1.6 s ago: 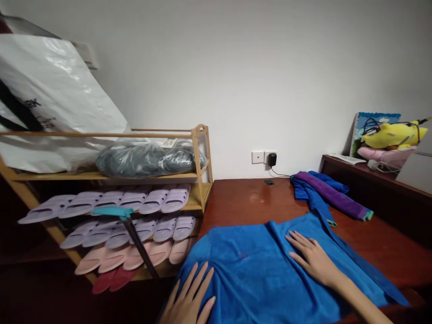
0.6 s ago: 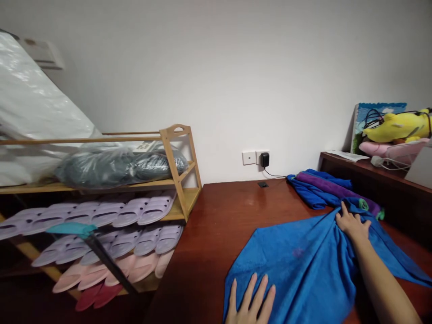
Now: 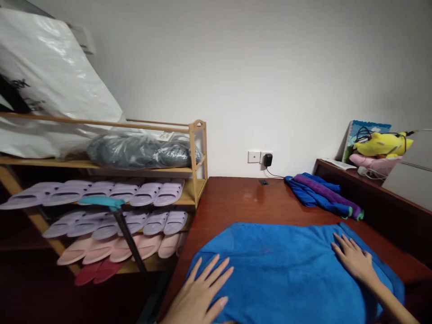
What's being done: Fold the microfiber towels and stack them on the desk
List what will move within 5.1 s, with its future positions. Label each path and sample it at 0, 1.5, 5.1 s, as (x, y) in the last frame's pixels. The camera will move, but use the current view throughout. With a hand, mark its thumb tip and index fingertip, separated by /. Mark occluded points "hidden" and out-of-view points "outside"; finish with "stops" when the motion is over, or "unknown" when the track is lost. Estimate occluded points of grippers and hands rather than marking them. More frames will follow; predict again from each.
light blue microfiber towel: (287, 272) (269, 265) (268, 251)
left hand: (224, 298)/(237, 269) (204, 250)/(208, 232) (208, 234)/(211, 219)
right hand: (334, 244)/(334, 234) (349, 239)/(351, 229) unknown

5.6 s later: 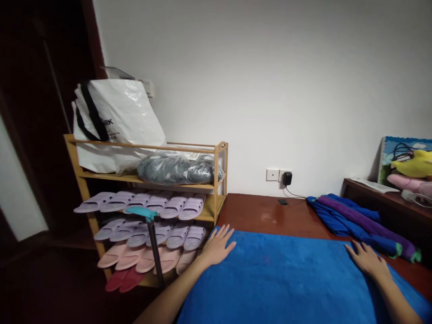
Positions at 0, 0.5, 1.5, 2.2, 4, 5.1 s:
light blue microfiber towel: (290, 279) (292, 285) (297, 286) (301, 293) (289, 291) (269, 248)
left hand: (237, 242)/(235, 230) (237, 242)/(234, 229) (233, 241)/(227, 228) (235, 243)/(230, 230) (278, 211)/(276, 211) (229, 176)/(230, 176)

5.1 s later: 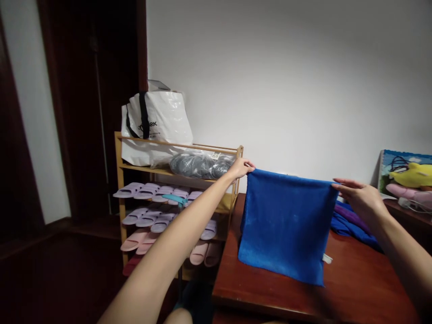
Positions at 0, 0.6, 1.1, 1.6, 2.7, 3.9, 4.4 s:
light blue microfiber towel: (286, 223) (284, 220) (294, 222) (296, 221) (289, 213) (285, 211) (285, 215)
left hand: (254, 170)/(256, 170) (253, 172)/(251, 173) (252, 177)/(254, 174) (253, 177)/(248, 180) (254, 164)/(251, 161) (250, 169)/(249, 168) (249, 170)/(249, 169)

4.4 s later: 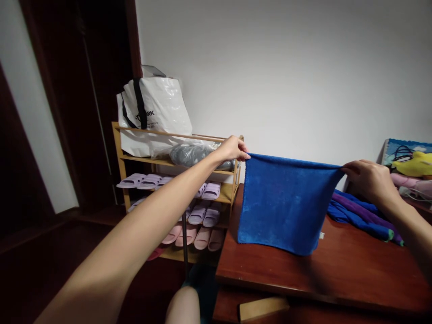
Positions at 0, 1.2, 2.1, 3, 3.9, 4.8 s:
light blue microfiber towel: (285, 202) (283, 246) (268, 236) (269, 240) (269, 249) (271, 240)
left hand: (250, 159)/(249, 157) (241, 183)/(238, 181) (242, 204)/(244, 204) (259, 218)/(256, 209) (263, 233)/(260, 220) (263, 221)/(260, 211)

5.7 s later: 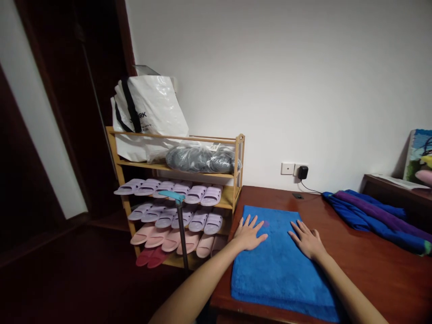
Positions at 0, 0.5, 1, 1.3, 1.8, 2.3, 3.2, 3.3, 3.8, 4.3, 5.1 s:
light blue microfiber towel: (280, 257) (280, 257) (279, 264) (279, 266) (277, 243) (272, 232) (264, 205) stops
right hand: (290, 233)/(292, 223) (296, 256)/(292, 239) (306, 273)/(301, 253) (323, 290)/(317, 262) (298, 274)/(293, 250) (276, 247)/(277, 231) (266, 214)/(268, 206) (266, 213)/(268, 206) (293, 215)/(293, 209) unknown

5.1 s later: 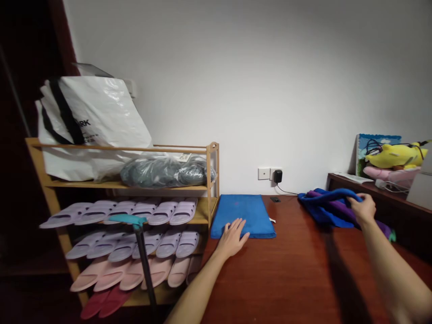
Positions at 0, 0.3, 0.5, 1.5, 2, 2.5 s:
dark blue towel with green trim: hidden (325, 206) (293, 262) (266, 286) (261, 285) (281, 297)
left hand: (248, 234)/(247, 222) (248, 234)/(247, 223) (247, 231)/(248, 223) (252, 288)/(254, 285) (247, 291)/(258, 268) (259, 309)/(262, 279)

